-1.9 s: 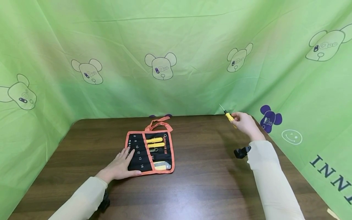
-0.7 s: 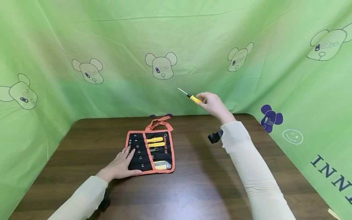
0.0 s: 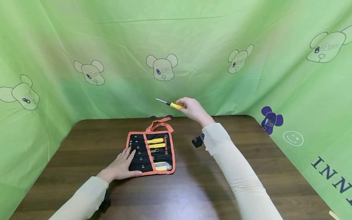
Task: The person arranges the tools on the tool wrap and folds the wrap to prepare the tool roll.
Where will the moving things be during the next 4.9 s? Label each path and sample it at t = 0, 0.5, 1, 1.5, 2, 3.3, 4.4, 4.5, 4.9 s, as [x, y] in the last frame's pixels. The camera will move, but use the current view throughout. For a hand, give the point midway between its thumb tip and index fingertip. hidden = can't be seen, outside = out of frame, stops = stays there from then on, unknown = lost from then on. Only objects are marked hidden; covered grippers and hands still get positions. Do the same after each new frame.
small yellow-handled screwdriver: [173, 105] [165, 111] [161, 121] [160, 130] [161, 134] [152, 136] [151, 137] stops
right hand: [187, 107] [179, 112] [175, 122] [174, 130] [175, 134] [167, 134] [167, 136] [166, 136] [163, 137]

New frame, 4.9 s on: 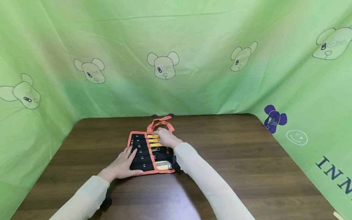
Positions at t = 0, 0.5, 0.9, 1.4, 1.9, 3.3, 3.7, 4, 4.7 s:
black tool wrap with orange trim: [151, 152] [151, 152] [151, 152] [151, 153] [151, 149] [151, 145] stops
right hand: [164, 136] [165, 142] [169, 157] [175, 166] [177, 160] [175, 143] [175, 149] [175, 148] [175, 138]

